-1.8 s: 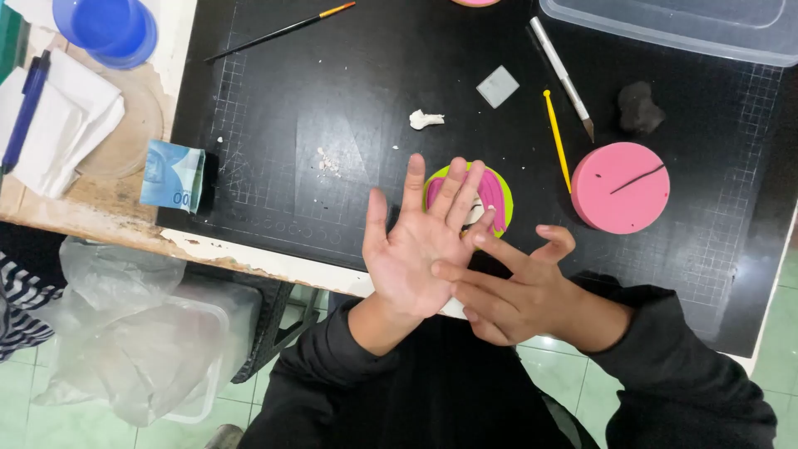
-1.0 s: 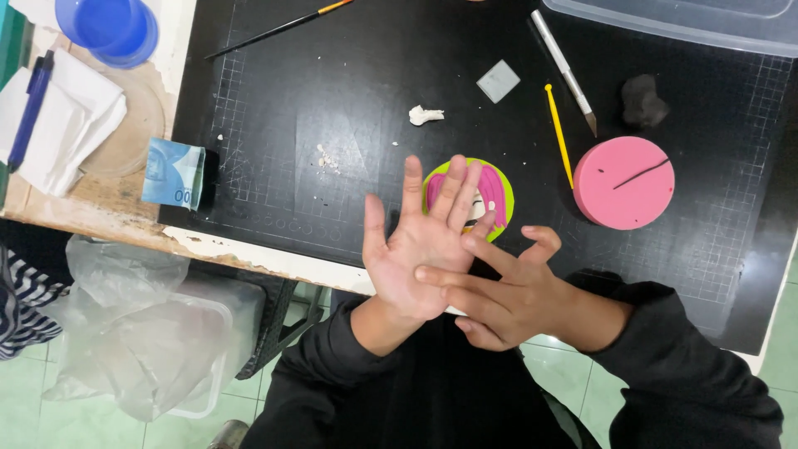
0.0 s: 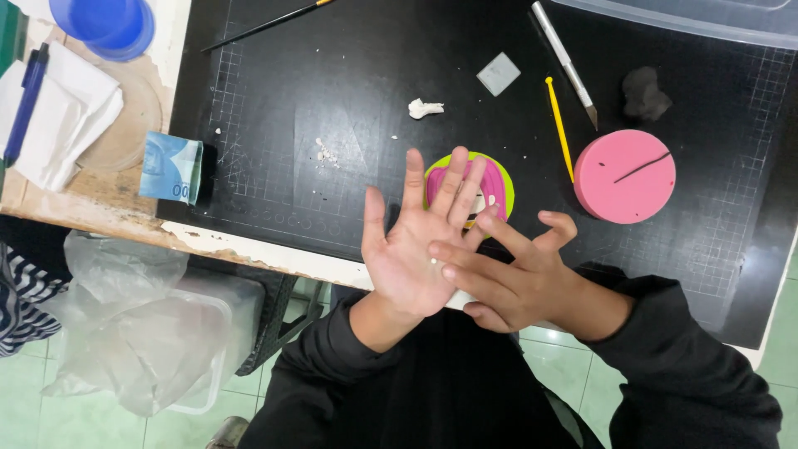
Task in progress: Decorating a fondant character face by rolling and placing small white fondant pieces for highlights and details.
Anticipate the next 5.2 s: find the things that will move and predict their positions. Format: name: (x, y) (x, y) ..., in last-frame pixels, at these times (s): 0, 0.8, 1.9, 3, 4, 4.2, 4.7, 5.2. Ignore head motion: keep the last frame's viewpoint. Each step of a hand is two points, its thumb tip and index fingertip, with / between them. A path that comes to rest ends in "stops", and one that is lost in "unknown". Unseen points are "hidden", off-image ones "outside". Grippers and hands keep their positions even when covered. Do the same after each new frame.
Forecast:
left hand: (372, 188)/(414, 155) (363, 191)/(403, 154) (381, 191)/(421, 155) (373, 186)/(414, 146) (380, 187)/(420, 152) (380, 189)/(419, 151) (385, 194)/(421, 154) (386, 200)/(424, 160)
right hand: (477, 311)/(442, 262) (460, 318)/(424, 268) (459, 332)/(429, 269) (462, 347)/(432, 278) (458, 288)/(443, 243) (453, 260)/(447, 253) (444, 250)/(445, 245) (451, 244)/(442, 253)

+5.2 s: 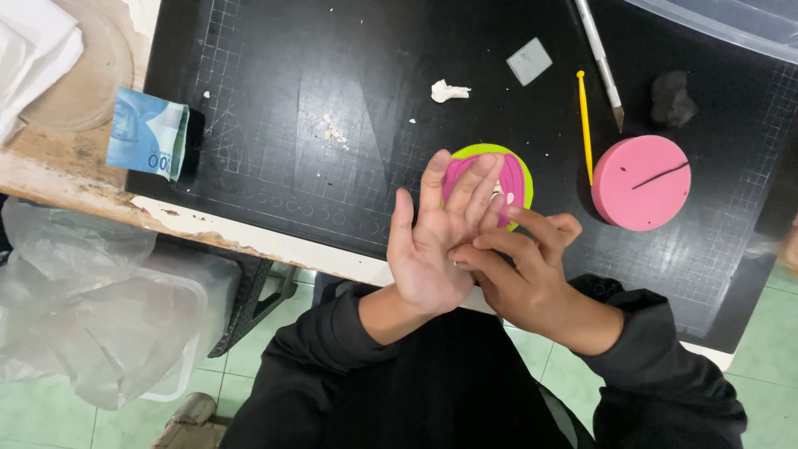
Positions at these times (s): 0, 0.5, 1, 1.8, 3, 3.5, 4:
tiny white fondant ball: (455, 263) (446, 265) (436, 268) hidden hidden hidden (455, 258)
left hand: (402, 193)/(449, 151) (376, 194)/(415, 152) (353, 196)/(388, 151) (355, 196)/(394, 150) (391, 191)/(440, 151) (396, 187)/(445, 153) (408, 186)/(449, 150)
right hand: (468, 245)/(459, 253) (472, 304)/(438, 263) (480, 317)/(442, 271) (481, 311)/(446, 270) (488, 343)/(456, 264) (485, 342)/(458, 267) (477, 253)/(465, 258)

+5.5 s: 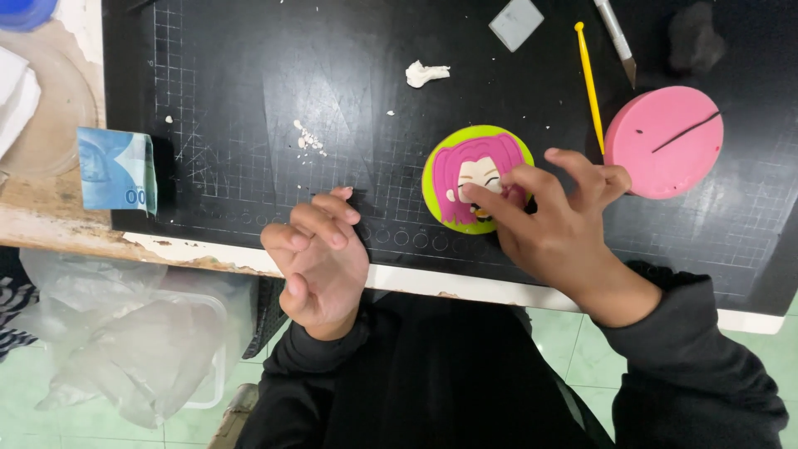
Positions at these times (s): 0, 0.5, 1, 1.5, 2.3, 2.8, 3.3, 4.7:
left hand: (295, 280)/(308, 250) (300, 281)/(310, 251) (339, 273)/(349, 250) (345, 270)/(349, 248) (347, 272)/(348, 248) (348, 272)/(349, 249) (347, 275)/(349, 252) (343, 262)/(358, 235)
right hand: (523, 184)/(467, 192) (525, 189)/(473, 194) (540, 191)/(479, 192) (535, 189)/(479, 190) (527, 192)/(480, 193) (565, 184)/(503, 188) (556, 192)/(497, 194) (524, 205)/(480, 203)

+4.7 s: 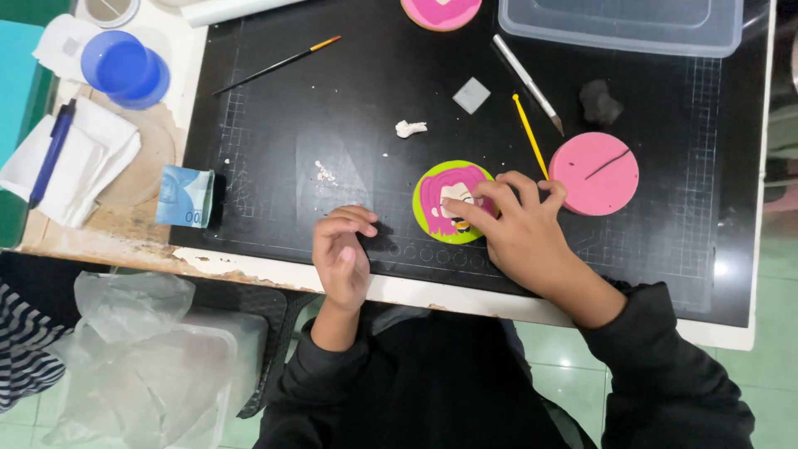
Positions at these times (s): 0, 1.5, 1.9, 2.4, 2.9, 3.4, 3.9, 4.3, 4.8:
thin black paintbrush: (278, 65) (498, 96) (556, 204) (528, 198) (524, 204) (535, 209) (557, 209) (554, 205) (581, 206)
right hand: (489, 215)/(454, 213) (501, 114)/(506, 107) (507, 201)/(521, 208) (468, 201)/(483, 206) (461, 203)/(478, 209) (466, 204)/(482, 208) (484, 203)/(499, 202) (484, 198)/(499, 199) (481, 177)/(478, 153)

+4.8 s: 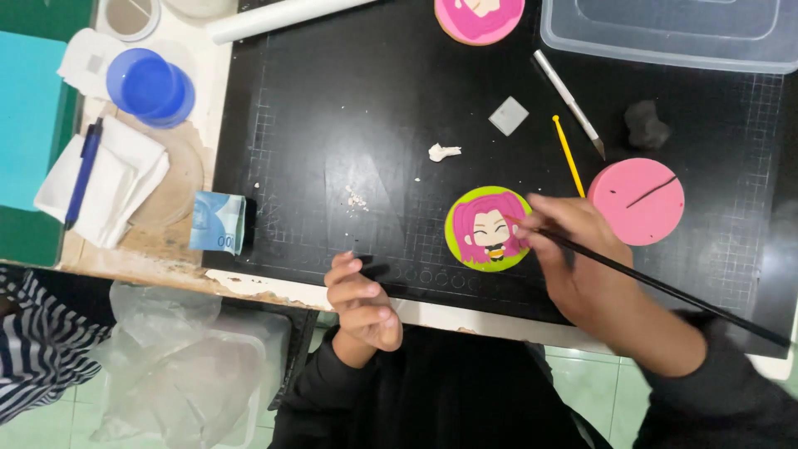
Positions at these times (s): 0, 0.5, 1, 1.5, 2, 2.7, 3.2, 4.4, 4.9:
thin black paintbrush: (642, 277) (325, 100) (325, 89) stops
tiny black fondant piece: hidden hidden hidden hidden hidden (641, 165) hidden hidden (484, 288)
left hand: (391, 318)/(387, 314) (374, 303)/(376, 300) (370, 295)/(373, 293) (368, 289)/(369, 287) (367, 288)/(369, 286) (406, 296)/(405, 293) (456, 231)/(488, 220) (424, 234)/(461, 220) (426, 232)/(466, 219)
right hand: (529, 228)/(527, 205) (376, 88)/(364, 94) (660, 120)/(653, 112) (677, 128)/(669, 135) (672, 134)/(674, 134) (643, 165)/(669, 161) (521, 301)/(508, 299) (531, 331)/(505, 322) (537, 310)/(508, 299)

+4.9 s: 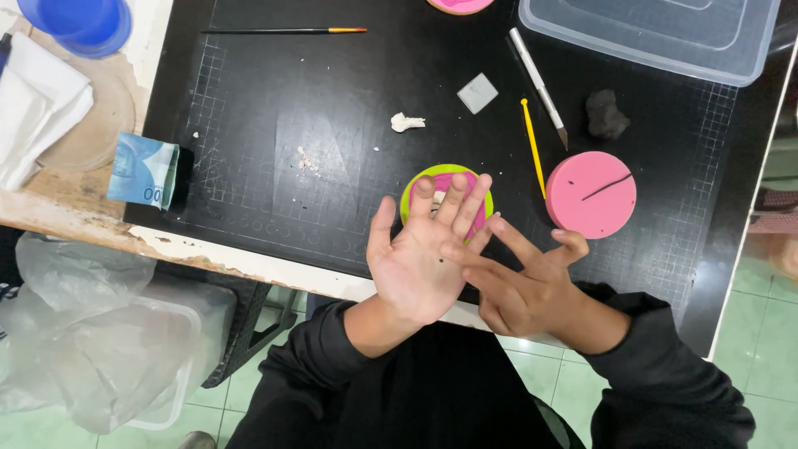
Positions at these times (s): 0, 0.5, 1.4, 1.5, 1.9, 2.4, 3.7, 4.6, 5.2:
tiny black fondant piece: (440, 261) hidden hidden hidden (429, 257) hidden (416, 271) hidden hidden
left hand: (386, 197)/(428, 186) (389, 198)/(431, 189) (387, 203)/(423, 188) (387, 202)/(423, 188) (386, 204)/(420, 191) (378, 203)/(410, 191) (358, 228)/(388, 204) (450, 266)/(448, 191) (466, 259)/(450, 203)
right hand: (491, 287)/(463, 274) (485, 296)/(459, 282) (484, 311)/(460, 291) (485, 293)/(468, 284) (455, 261)/(461, 264) (455, 285)/(452, 293) (434, 275)/(453, 283) (467, 231)/(496, 233) (472, 228)/(484, 226)

